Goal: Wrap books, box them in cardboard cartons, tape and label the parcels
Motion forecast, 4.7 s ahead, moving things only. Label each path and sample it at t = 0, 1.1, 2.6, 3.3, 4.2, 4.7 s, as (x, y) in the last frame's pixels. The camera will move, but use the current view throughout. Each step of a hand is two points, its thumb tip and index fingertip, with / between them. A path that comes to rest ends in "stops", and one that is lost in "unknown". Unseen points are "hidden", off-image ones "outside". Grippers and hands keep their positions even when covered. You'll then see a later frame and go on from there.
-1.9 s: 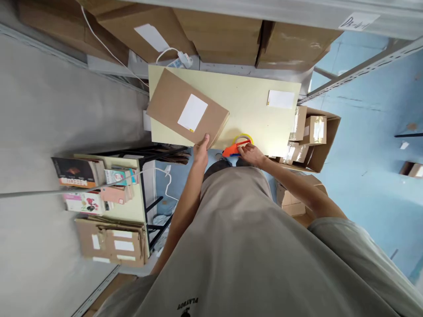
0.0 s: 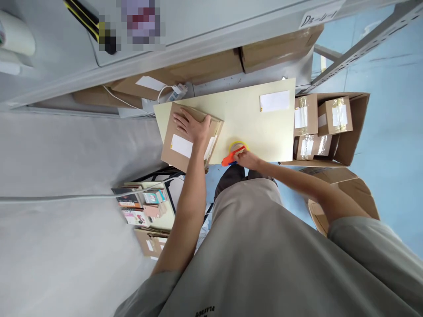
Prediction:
brown cardboard carton with white labels: (191, 139) (189, 131) (184, 137) (177, 139) (163, 146) (180, 143)
orange and blue tape dispenser: (235, 154) hidden (250, 118) (254, 128) (213, 10) outside
left hand: (208, 117)/(182, 107) (221, 146)/(218, 130) (225, 145)/(228, 131) (224, 146)/(228, 131) (224, 95)/(210, 52) (216, 129)/(210, 112)

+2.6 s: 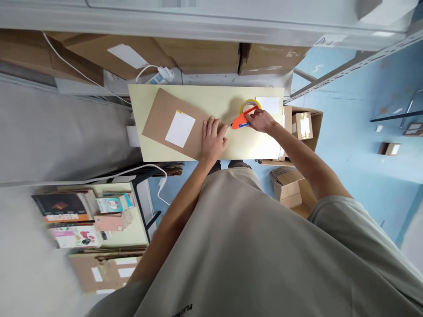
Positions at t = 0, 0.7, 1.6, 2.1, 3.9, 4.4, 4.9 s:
brown cardboard carton with white labels: (182, 125) (174, 126) (176, 126) (193, 126) (205, 121) (204, 117) (204, 117)
orange and blue tape dispenser: (245, 116) (250, 125) (262, 2) outside stops
left hand: (224, 139)/(228, 125) (224, 139)/(229, 125) (251, 83)/(251, 38) (223, 119)/(217, 102) (176, 131)/(184, 126) unknown
right hand: (247, 124)/(247, 114) (247, 133)/(251, 122) (253, 39)/(257, 30) (255, 42)/(251, 24) (241, 132)/(234, 137) (255, 119)/(256, 119) unknown

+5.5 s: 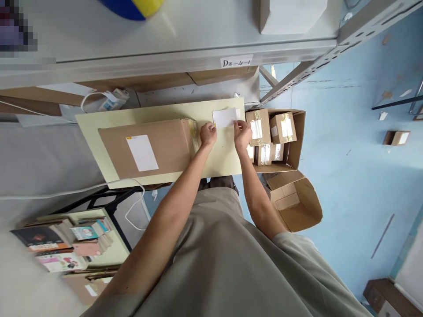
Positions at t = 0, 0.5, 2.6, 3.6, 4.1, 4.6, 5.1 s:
white shipping label: (225, 117) (205, 118) (178, 117) (56, 191) (38, 194) (27, 199) (31, 198)
left hand: (215, 126)/(216, 124) (201, 103)/(203, 109) (157, 107)/(168, 114) (72, 204)/(77, 201) (61, 203)/(61, 204) (38, 211)/(50, 207) (42, 212)/(55, 208)
right hand: (235, 121)/(234, 121) (210, 108)/(213, 123) (216, 114)/(213, 122) (71, 193)/(101, 188) (50, 195)/(85, 193) (37, 201)/(87, 192) (43, 201)/(90, 193)

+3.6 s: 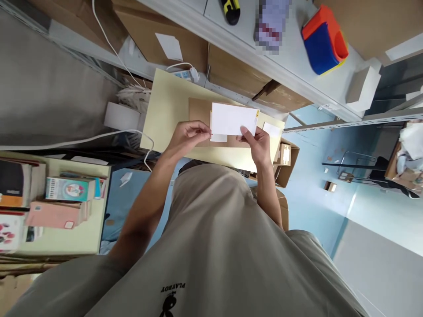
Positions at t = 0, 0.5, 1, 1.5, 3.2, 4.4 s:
white shipping label: (234, 120) (218, 117) (204, 117) (205, 118) (231, 131) (243, 133)
left hand: (209, 135)/(207, 135) (196, 131)/(193, 132) (186, 129)/(185, 130) (183, 131)/(185, 133) (188, 99)/(182, 96) (228, 136)/(214, 125)
right hand: (240, 126)/(240, 132) (223, 121)/(224, 131) (210, 120)/(215, 132) (210, 123)/(214, 134) (237, 132)/(236, 138) (248, 139)/(246, 144)

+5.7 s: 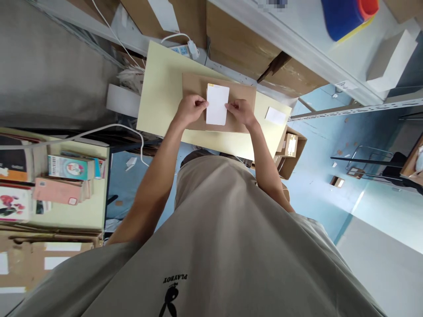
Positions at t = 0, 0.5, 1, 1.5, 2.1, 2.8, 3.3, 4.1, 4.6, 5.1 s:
brown cardboard carton with white labels: (219, 103) (219, 103) (219, 103) (219, 103) (219, 103) (219, 103) (219, 103) (219, 103) (219, 103) (228, 117)
white shipping label: (217, 105) (216, 107) (215, 107) (215, 106) (216, 107) (214, 109) (212, 109) (212, 109) (213, 111) (229, 100)
left hand: (207, 103)/(206, 105) (206, 106)/(205, 108) (207, 106)/(205, 108) (210, 104)/(206, 107) (209, 105)/(206, 106) (211, 112)/(204, 110) (204, 103)/(200, 100) (212, 129)/(212, 112) (193, 135)/(182, 116) (194, 122)/(194, 121)
right hand: (218, 102)/(226, 107) (217, 104)/(223, 109) (217, 104)/(223, 108) (217, 103)/(223, 107) (218, 103)/(223, 108) (215, 113)/(223, 112) (218, 98)/(224, 107) (214, 116)/(216, 101) (240, 139)/(253, 128) (253, 138)/(250, 138)

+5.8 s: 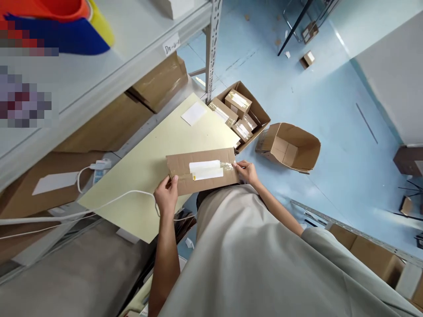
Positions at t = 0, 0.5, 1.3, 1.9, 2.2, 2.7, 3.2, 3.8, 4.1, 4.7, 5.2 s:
brown cardboard carton with white labels: (202, 170) (233, 144) (259, 119) (245, 130) (246, 132) (246, 132) hidden hidden hidden hidden hidden
small stack of books with pink cover: (172, 314) (172, 314) (172, 314) (172, 314) (172, 314) (172, 314) (172, 314) (172, 314) (172, 314) (175, 310) (176, 305)
left hand: (176, 177)/(176, 175) (220, 145)/(212, 145) unknown
right hand: (233, 163)/(232, 168) (268, 129)/(261, 137) (282, 101)/(282, 101) (260, 117)/(258, 118) (250, 121)/(250, 122) (213, 164)/(210, 154) (154, 285)/(152, 270) outside outside/(135, 309) (168, 306)/(170, 304) outside

